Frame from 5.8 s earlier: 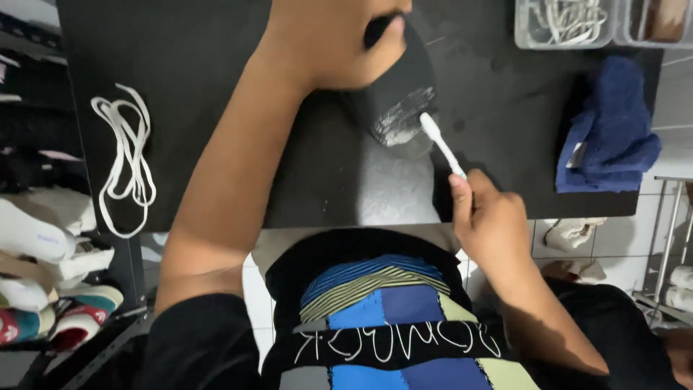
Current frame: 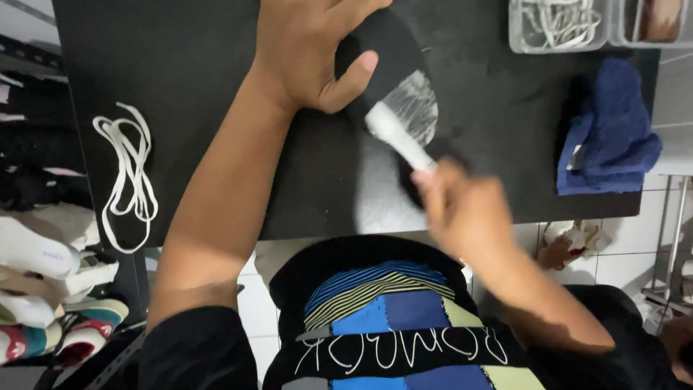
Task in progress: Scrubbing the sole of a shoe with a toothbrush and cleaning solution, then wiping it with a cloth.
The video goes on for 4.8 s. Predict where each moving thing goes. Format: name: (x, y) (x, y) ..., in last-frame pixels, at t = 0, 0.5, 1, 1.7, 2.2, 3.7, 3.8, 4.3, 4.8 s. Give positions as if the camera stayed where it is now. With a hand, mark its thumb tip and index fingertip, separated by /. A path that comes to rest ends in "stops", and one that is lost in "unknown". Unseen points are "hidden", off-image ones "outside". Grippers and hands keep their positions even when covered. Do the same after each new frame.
black shoe insole: (388, 60) (386, 59) (384, 59) hidden hidden (375, 47) stops
white and teal toothbrush: (414, 155) (424, 148) (430, 153) (436, 162) (430, 176) (431, 143) (423, 150) (411, 163) (441, 119)
right hand: (422, 180)/(433, 192) (430, 169)/(443, 190) (439, 177)/(438, 187) (449, 178)/(452, 196) (449, 190)/(446, 202) (436, 158)/(451, 185) (431, 165)/(447, 192) (430, 173)/(437, 187) (451, 136)/(459, 161)

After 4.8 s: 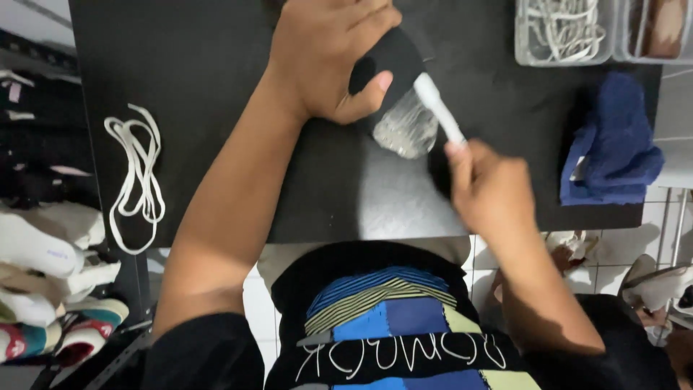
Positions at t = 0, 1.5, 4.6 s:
white and teal toothbrush: (449, 126) (466, 151) (467, 123)
left hand: (395, 69)/(396, 23) (376, 56)/(389, 14) (383, 58)/(389, 16)
right hand: (459, 143)/(466, 168) (472, 175)/(483, 206) (480, 146)/(498, 183)

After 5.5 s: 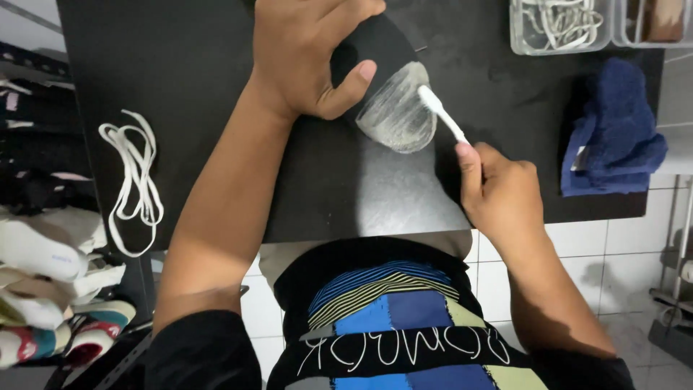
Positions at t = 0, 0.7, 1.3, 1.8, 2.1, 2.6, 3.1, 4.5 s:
black shoe insole: (375, 49) (379, 47) (378, 52) (378, 50) (364, 55) (359, 84) (343, 99) (348, 86)
white and teal toothbrush: (454, 128) (459, 162) (674, 46) (662, 43) (655, 22) stops
blue cloth: (613, 133) (613, 133) (613, 133) (613, 133) (613, 133) (485, 151) (400, 120) (380, 189)
left hand: (375, 59)/(382, 12) (374, 61)/(384, 9) (388, 70)/(390, 16) (388, 70)/(390, 17) (385, 57)/(394, 30) (382, 55)/(373, 62) (362, 59)/(372, 44) (354, 48)/(368, 37)
right hand: (459, 163)/(459, 179) (471, 184)/(473, 197) (685, 64)/(692, 56) (668, 47)/(664, 42) (687, 74)/outside (487, 167)/(495, 126) (410, 151)/(386, 104) (386, 219)/(368, 169)

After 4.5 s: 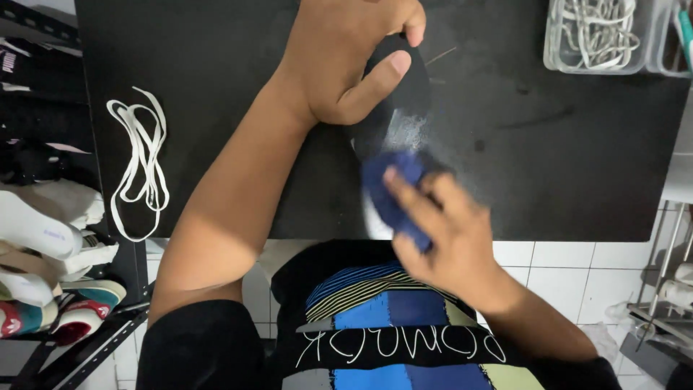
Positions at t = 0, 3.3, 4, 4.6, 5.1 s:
black shoe insole: (388, 92) (377, 85) (358, 119) (376, 119) (372, 134)
blue cloth: (396, 195) (410, 206) (638, 130) (687, 157) (687, 157)
left hand: (403, 55)/(413, 43) outside/(378, 5) (325, 148)/(329, 38) (339, 166)/(278, 98) (341, 189)/(283, 98)
right hand: (402, 228)/(390, 176) (415, 215)/(389, 193) (576, 155)/(630, 113) unknown

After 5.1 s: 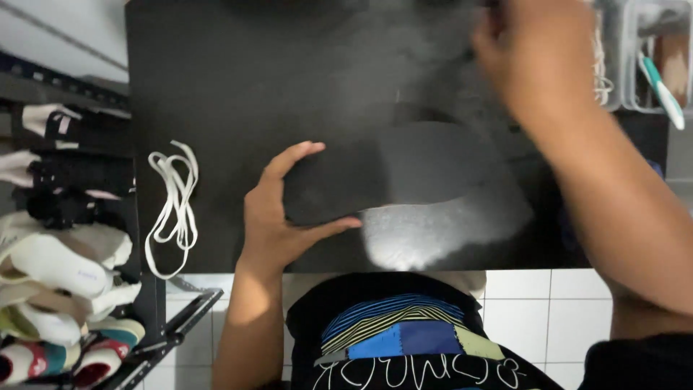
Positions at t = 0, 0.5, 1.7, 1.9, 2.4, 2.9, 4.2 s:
black shoe insole: (384, 173) (396, 174) (407, 175) (408, 173) (407, 175) (406, 175) (415, 186)
black-handled brush: (495, 19) (682, 71) (671, 104) (672, 106) (681, 109) (625, 104) (526, 171)
left hand: (358, 223)/(308, 147) (367, 224)/(321, 161) (375, 226)/(328, 168) (375, 227)/(327, 167) (375, 226)/(328, 166) (373, 226)/(327, 166) (391, 234)/(353, 182)
right hand: (490, 19)/(501, 12) outside (677, 123)/(691, 104) (672, 122)/(683, 103) outside/(692, 120) (625, 119)/(637, 104) (536, 198)/(539, 174)

